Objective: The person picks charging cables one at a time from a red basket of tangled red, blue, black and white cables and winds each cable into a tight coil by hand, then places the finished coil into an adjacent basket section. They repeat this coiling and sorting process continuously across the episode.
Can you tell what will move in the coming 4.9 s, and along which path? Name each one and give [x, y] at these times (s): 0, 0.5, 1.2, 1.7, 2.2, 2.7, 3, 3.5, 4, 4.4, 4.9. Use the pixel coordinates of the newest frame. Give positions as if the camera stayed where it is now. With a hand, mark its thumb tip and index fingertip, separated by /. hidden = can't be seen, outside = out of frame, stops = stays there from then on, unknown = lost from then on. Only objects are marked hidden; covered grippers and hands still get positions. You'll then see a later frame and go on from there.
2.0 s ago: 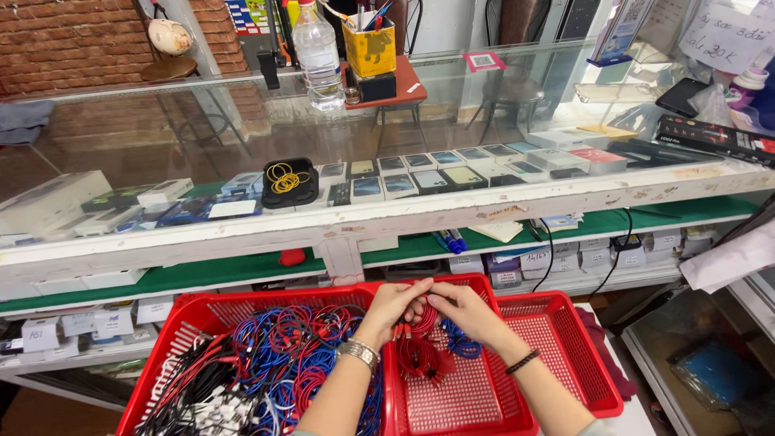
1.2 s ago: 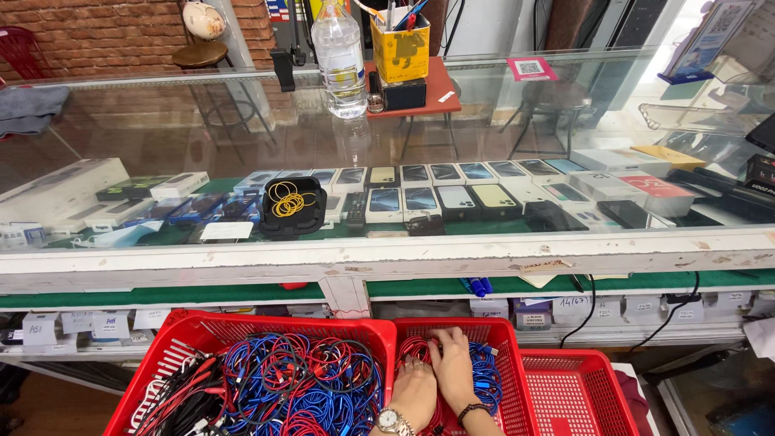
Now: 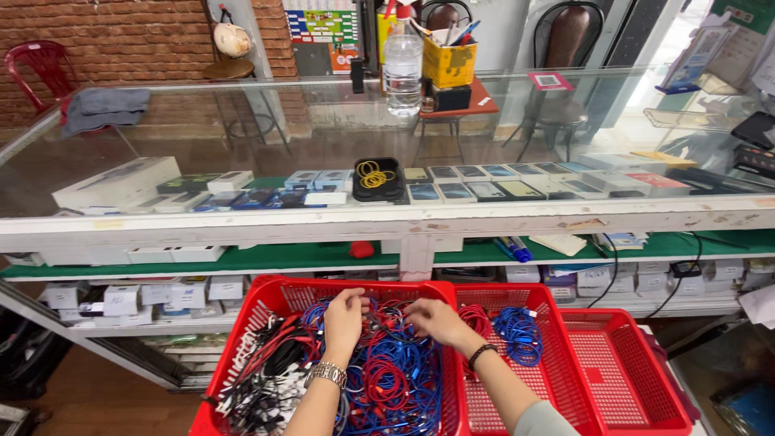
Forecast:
dark grey charging cable: [390, 322] [390, 322] [434, 290] [476, 324] [409, 287] [369, 324] [407, 275] [403, 268] [443, 316] [401, 289] [389, 270]
left hand: [359, 289]/[366, 284] [341, 310]/[336, 305] [400, 295]/[407, 287] [393, 283]/[402, 295] [318, 267]/[327, 276] [296, 260]/[315, 264] [360, 312]/[354, 326] [297, 271]/[300, 290] [409, 298]/[411, 316] [375, 285]/[379, 304] [337, 259]/[346, 258]
right hand: [403, 314]/[398, 310] [356, 346]/[354, 354] [411, 274]/[403, 265] [517, 345]/[499, 320] [463, 310]/[454, 328] [388, 360]/[387, 376] [421, 279]/[407, 293] [504, 290]/[493, 309] [478, 390]/[479, 397] [420, 337]/[414, 344] [482, 325]/[465, 311]

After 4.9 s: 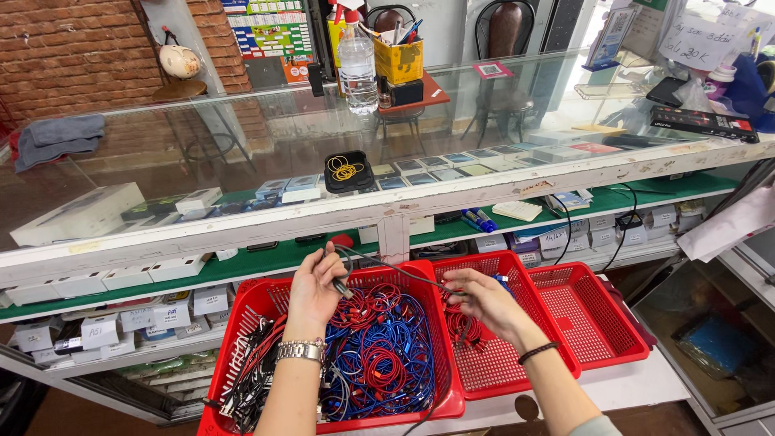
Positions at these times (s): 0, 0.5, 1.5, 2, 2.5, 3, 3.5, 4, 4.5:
dark grey charging cable: [369, 260] [371, 269] [397, 278] [395, 267] [420, 297] [434, 294] [482, 297] [533, 314] [535, 349]
left hand: [320, 246]/[329, 243] [369, 238]/[382, 245] [397, 266]/[408, 273] [390, 255]/[407, 261] [411, 285]/[416, 297] [425, 291]/[428, 286] [468, 295]/[469, 293] [526, 321]/[517, 316] [518, 348]/[513, 345]
right hand: [460, 285]/[443, 277] [405, 349]/[399, 368] [398, 339]/[385, 350] [407, 332]/[397, 339] [434, 296]/[419, 285] [461, 294]/[453, 284] [493, 294]/[478, 296] [531, 318]/[519, 306] [519, 335]/[511, 331]

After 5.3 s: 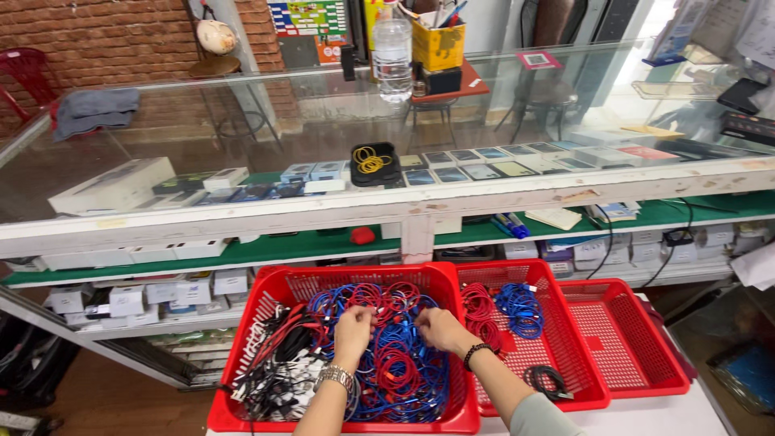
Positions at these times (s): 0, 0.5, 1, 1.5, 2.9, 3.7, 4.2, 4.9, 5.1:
blue charging cable: hidden [396, 327] [392, 282] [421, 274] [431, 271] [457, 298] [459, 266] [424, 261] [432, 251]
left hand: [372, 303]/[379, 307] [382, 309]/[389, 307] [385, 268]/[396, 266] [331, 262]/[335, 255] [400, 269]/[400, 275] [378, 265]/[384, 265] [423, 317]/[421, 323] [420, 295]/[411, 302] [378, 286]/[371, 283]
right hand: [415, 324]/[412, 319] [395, 336]/[405, 318] [422, 292]/[415, 279] [440, 255]/[434, 266] [467, 270]/[468, 285] [540, 334]/[536, 357] [488, 267]/[477, 273] [427, 239]/[425, 241] [486, 227]/[485, 238]

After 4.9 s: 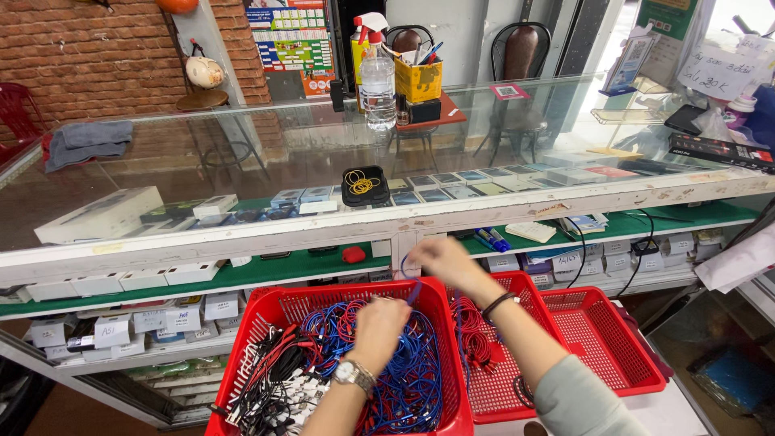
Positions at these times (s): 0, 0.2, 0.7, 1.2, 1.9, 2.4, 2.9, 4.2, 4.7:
blue charging cable: [412, 276] [419, 267] [410, 285] [395, 284] [409, 294] [400, 280] [429, 296] [396, 290] [391, 277]
left hand: [409, 310]/[400, 318] [368, 302]/[362, 300] [386, 294]/[388, 312] [322, 254]/[333, 263] [405, 284]/[407, 307] [399, 264]/[415, 266] [423, 276]/[438, 294] [396, 273]/[413, 276] [379, 256]/[398, 261]
right hand: [413, 255]/[411, 257] [468, 242]/[467, 253] [429, 277]/[427, 288] [464, 311]/[464, 328] [424, 282]/[417, 290] [388, 347]/[382, 364] [449, 290]/[441, 300] [394, 353]/[385, 372] [414, 318]/[404, 328]

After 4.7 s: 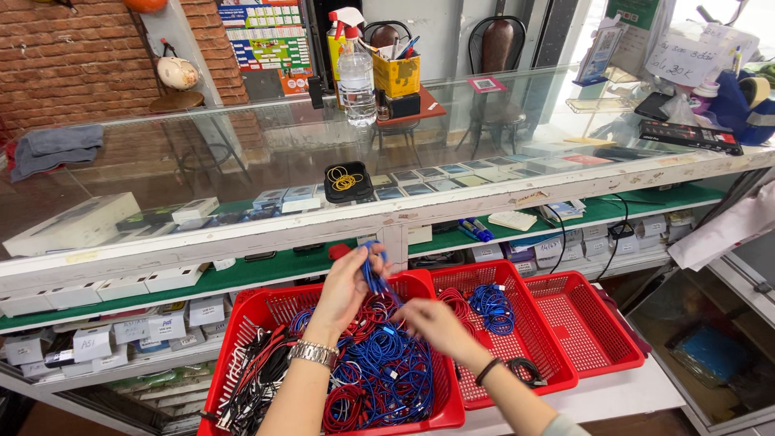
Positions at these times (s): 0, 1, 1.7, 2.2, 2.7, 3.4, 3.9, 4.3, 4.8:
blue charging cable: [377, 271] [391, 294] [514, 284] [528, 292] [511, 293] [483, 294] [485, 291] [479, 292] [487, 289]
left hand: [364, 251]/[383, 255] [398, 277]/[395, 308] [497, 274]/[487, 284] [495, 316]/[488, 277] [485, 285]/[476, 278] [503, 298]/[505, 314] [498, 288]/[507, 293] [490, 286]/[494, 303] [352, 277]/[365, 281]
right hand: [402, 311]/[392, 321] [417, 285]/[414, 287] [523, 284]/[515, 280] [537, 290]/[528, 289] [518, 288]/[510, 288] [488, 294]/[486, 291] [496, 289]/[491, 283] [484, 277]/[484, 271] [389, 300]/[391, 296]

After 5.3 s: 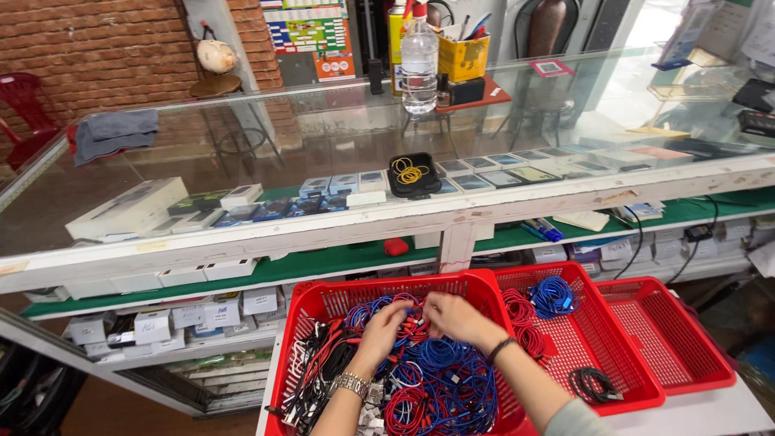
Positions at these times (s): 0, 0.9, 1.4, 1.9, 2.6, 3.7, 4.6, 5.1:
blue charging cable: [413, 317] [428, 291] [440, 326] [489, 293] [444, 301] [468, 279] [487, 254] [470, 274]
left hand: [408, 302]/[413, 291] [405, 264]/[420, 264] [421, 316]/[432, 317] [386, 328]/[374, 325] [407, 297]/[408, 284] [396, 245]/[392, 247] [455, 324]/[447, 324] [398, 273]/[395, 278]
right hand: [424, 306]/[427, 315] [460, 326]/[449, 327] [463, 327]/[446, 317] [486, 267]/[483, 284] [460, 294]/[462, 289] [546, 312]/[532, 332] [527, 248]/[516, 255] [587, 332]/[571, 339]

